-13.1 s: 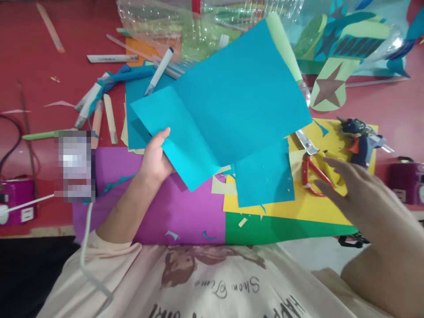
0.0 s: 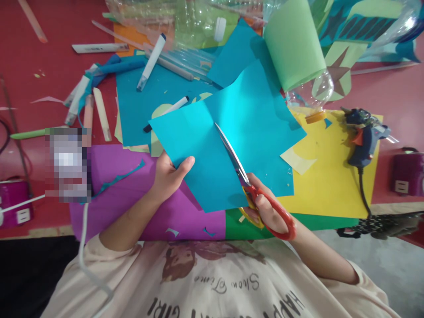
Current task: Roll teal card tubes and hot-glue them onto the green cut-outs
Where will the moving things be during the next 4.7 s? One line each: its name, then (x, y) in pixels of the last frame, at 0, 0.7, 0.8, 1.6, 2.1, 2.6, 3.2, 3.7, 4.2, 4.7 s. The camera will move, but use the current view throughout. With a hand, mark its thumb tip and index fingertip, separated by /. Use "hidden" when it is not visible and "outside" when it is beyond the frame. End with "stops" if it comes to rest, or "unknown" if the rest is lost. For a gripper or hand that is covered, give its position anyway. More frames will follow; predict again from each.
large teal card sheet: (235, 133) (240, 136) (240, 136) (245, 139) (246, 139) (248, 140) (249, 140) (252, 137) (252, 134) (259, 101)
scissors with red and yellow handles: (244, 180) hidden hidden (243, 182) (242, 182) (242, 182) (243, 183) (239, 177) (239, 176) (268, 147)
left hand: (194, 157)/(190, 148) (186, 144)/(183, 145) (188, 145)/(185, 144) (194, 155)/(191, 154) (194, 155)/(194, 152) (195, 155)/(193, 153) (197, 157)/(194, 157) (198, 158)/(196, 154) (199, 157)/(195, 149) (199, 156)/(196, 140)

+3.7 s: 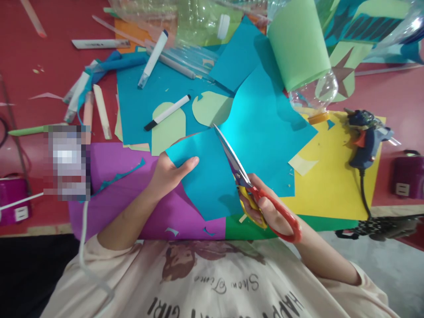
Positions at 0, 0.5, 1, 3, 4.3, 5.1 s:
large teal card sheet: (255, 137) (255, 135) (261, 101) stops
small teal card rectangle: hidden hidden (208, 175) (209, 141) (216, 162) (216, 163)
scissors with red and yellow handles: (241, 178) (241, 177) (270, 148) (262, 120) stops
left hand: (200, 158)/(197, 154) (200, 157)/(197, 148) (201, 156)/(197, 139) unknown
right hand: (262, 202)/(242, 195) (257, 198)/(240, 192) (265, 164)/(260, 159) (220, 153)/(238, 165) (223, 146)/(226, 148) (219, 150)/(223, 151)

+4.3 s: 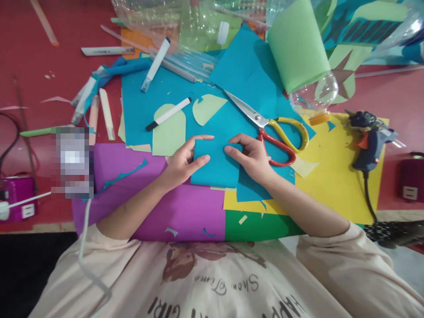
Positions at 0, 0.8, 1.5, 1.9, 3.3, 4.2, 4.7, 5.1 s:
small teal card rectangle: (215, 163) (215, 164) (216, 165) (216, 164) (216, 164) (219, 159) (211, 144) (212, 138)
left hand: (210, 158)/(213, 139) (209, 154)/(210, 140) (211, 153)/(212, 145) (211, 153)/(212, 145) (209, 152)/(212, 144) (214, 168)/(214, 138) (190, 137)/(178, 120) (191, 138)/(186, 130)
right hand: (222, 147)/(225, 149) (218, 151)/(223, 152) (218, 150)/(223, 152) (218, 150)/(223, 152) (220, 146)/(226, 151) (229, 143)/(232, 152) (232, 138)/(235, 146) (234, 135)/(236, 145)

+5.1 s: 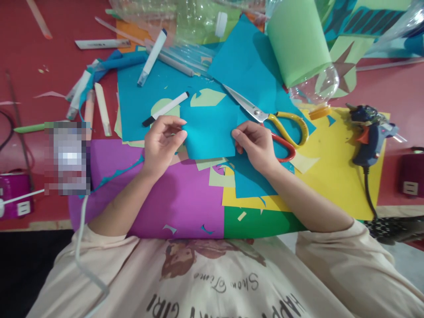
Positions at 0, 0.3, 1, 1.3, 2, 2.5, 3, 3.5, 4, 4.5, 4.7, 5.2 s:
small teal card rectangle: (210, 133) (211, 132) (210, 133) (211, 132) (211, 131) (212, 129) (213, 128) (212, 129) (215, 129) (217, 126) (216, 127) (212, 122)
left hand: (188, 132)/(183, 126) (190, 133)/(189, 129) (186, 130)/(188, 129) (185, 132)/(189, 123) (188, 137)/(188, 116) (191, 145)/(187, 115) (195, 146)/(190, 112) (196, 151)/(192, 111) (198, 154)/(195, 111) (200, 159)/(195, 110) (200, 160)/(196, 111) (196, 154)/(187, 104)
right hand: (232, 129)/(235, 140) (232, 129)/(235, 140) (231, 129)/(234, 140) (231, 129)/(234, 140) (233, 129)/(235, 138) (235, 128)/(237, 136) (237, 125)/(239, 135) (236, 125)/(238, 136) (238, 123)/(239, 133) (240, 121)/(242, 132) (240, 121)/(243, 132) (240, 131)/(239, 136)

